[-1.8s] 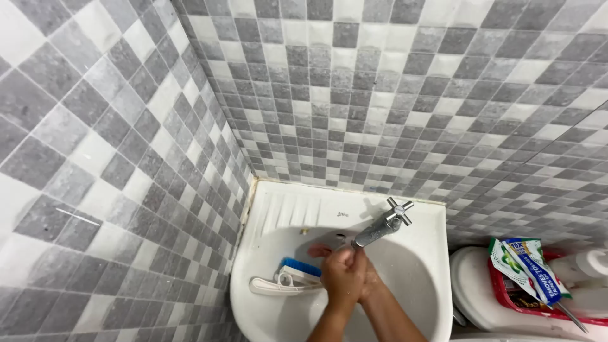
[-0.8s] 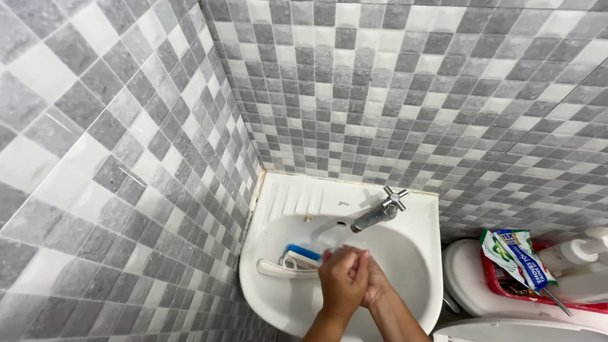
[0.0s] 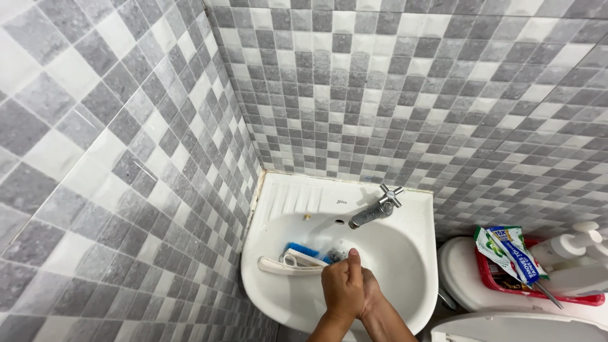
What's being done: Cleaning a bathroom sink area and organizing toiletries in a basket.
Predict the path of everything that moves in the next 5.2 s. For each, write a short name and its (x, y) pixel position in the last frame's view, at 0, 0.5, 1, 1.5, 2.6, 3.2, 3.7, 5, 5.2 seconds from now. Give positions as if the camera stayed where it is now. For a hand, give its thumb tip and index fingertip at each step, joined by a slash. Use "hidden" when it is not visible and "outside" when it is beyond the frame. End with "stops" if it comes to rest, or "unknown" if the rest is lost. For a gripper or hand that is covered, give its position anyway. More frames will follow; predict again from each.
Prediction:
pink ribbed cloth: (351, 272) (346, 283) (358, 286) (347, 264) (263, 290) (290, 287) (369, 279) (355, 229) (344, 236)
left hand: (355, 250)/(355, 281) (343, 241)/(328, 247) (323, 280)/(315, 282) (277, 209)/(280, 222) (277, 261)/(279, 251) (332, 256)/(331, 229) (289, 284)/(269, 286) (268, 221)/(276, 214) (275, 205)/(279, 197)
right hand: (357, 257)/(343, 259) (358, 280)/(350, 269) (392, 257)/(391, 270) (401, 195)/(392, 186) (388, 195)/(383, 191) (328, 264)/(323, 227) (406, 262)/(400, 262) (456, 208)/(451, 206) (420, 201)/(420, 189)

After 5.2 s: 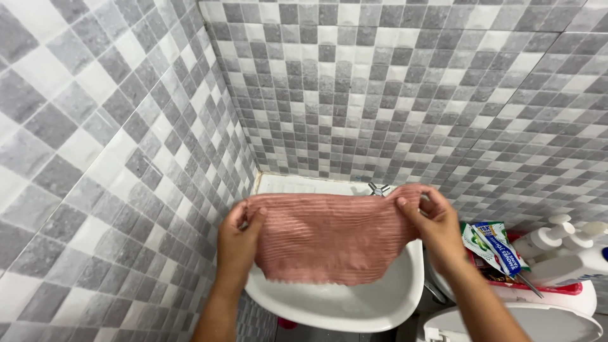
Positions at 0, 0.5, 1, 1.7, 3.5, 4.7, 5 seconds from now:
pink ribbed cloth: (331, 237) (311, 263) (280, 193) (283, 188) (380, 296) (357, 241) (357, 241)
left hand: (266, 208)/(270, 201) (304, 260)/(305, 244) (284, 184)/(277, 171) (308, 213)/(311, 198) (376, 295)/(367, 287) (362, 215)/(351, 223) (361, 216)/(350, 222)
right hand: (401, 205)/(402, 193) (324, 296)/(309, 262) (403, 225)/(405, 206) (390, 224)/(393, 202) (385, 194)/(376, 186) (380, 182)/(389, 189) (384, 186)/(385, 194)

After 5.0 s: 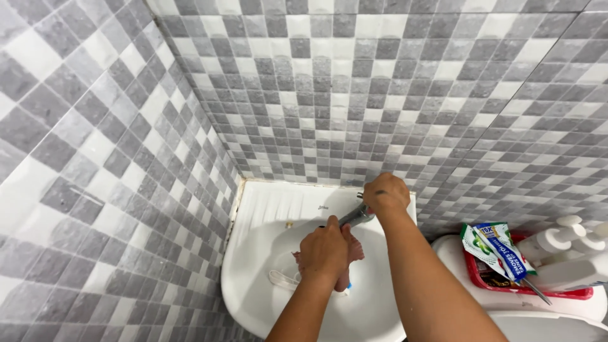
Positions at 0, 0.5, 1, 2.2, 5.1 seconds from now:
pink ribbed cloth: (342, 255) (320, 224) (331, 222) (288, 190) (384, 227)
left hand: (345, 226)/(334, 233) (331, 223)/(330, 223) (353, 234)/(347, 207) (311, 211)/(320, 197) unknown
right hand: (372, 189)/(374, 197) (366, 214)/(366, 183) (372, 211)/(360, 193) (366, 208)/(359, 190) (386, 224)/(384, 201)

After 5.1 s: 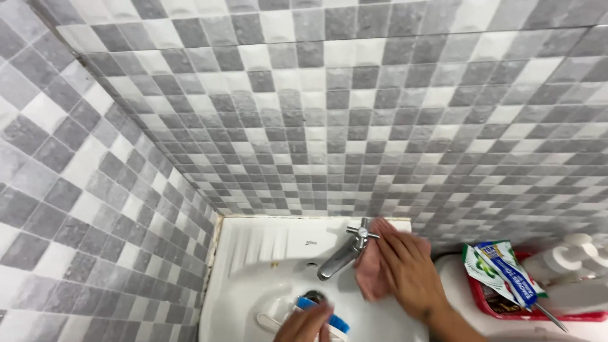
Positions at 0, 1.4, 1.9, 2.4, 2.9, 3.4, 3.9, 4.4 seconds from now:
right hand: (383, 260)/(380, 234) (382, 258)/(373, 228) (384, 254)/(371, 220) (388, 259)/(377, 230) (383, 254)/(366, 220) stops

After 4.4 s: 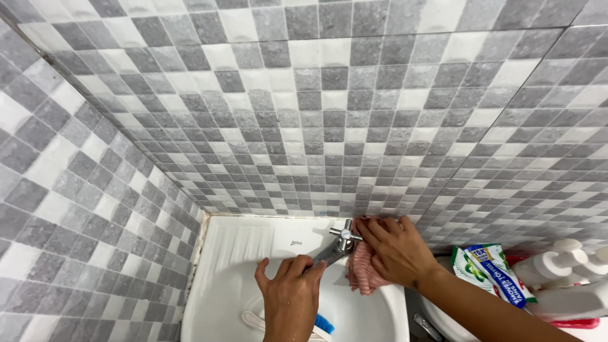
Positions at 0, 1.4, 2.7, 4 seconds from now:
pink ribbed cloth: (369, 259) (369, 258) (366, 254) (365, 279)
left hand: (318, 274)/(323, 263) (318, 275)/(325, 262) (319, 274)/(327, 261) outside/(345, 322)
right hand: (377, 257)/(361, 220) (373, 255)/(357, 223) (371, 253)/(364, 226) (342, 303)/(336, 255)

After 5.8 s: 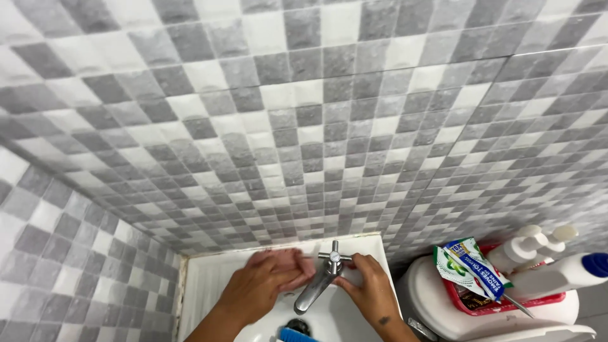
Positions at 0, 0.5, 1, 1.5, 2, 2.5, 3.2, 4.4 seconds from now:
pink ribbed cloth: (287, 267) (296, 257) (297, 256) (268, 283) (280, 300) (291, 315) (342, 267) (321, 335)
left hand: (283, 280)/(303, 275) (308, 277)/(318, 277) (306, 271)/(316, 266) (280, 294)/(290, 294) (328, 283)/(315, 270) (318, 299)/(312, 276) (357, 259)/(339, 246) (319, 313)/(320, 313)
right hand: (335, 283)/(349, 267) (339, 284)/(352, 267) (347, 295)/(345, 257) (346, 295)/(346, 255) (334, 264)/(321, 262) (334, 263)/(326, 264) (341, 274)/(342, 272) (332, 276)/(337, 242)

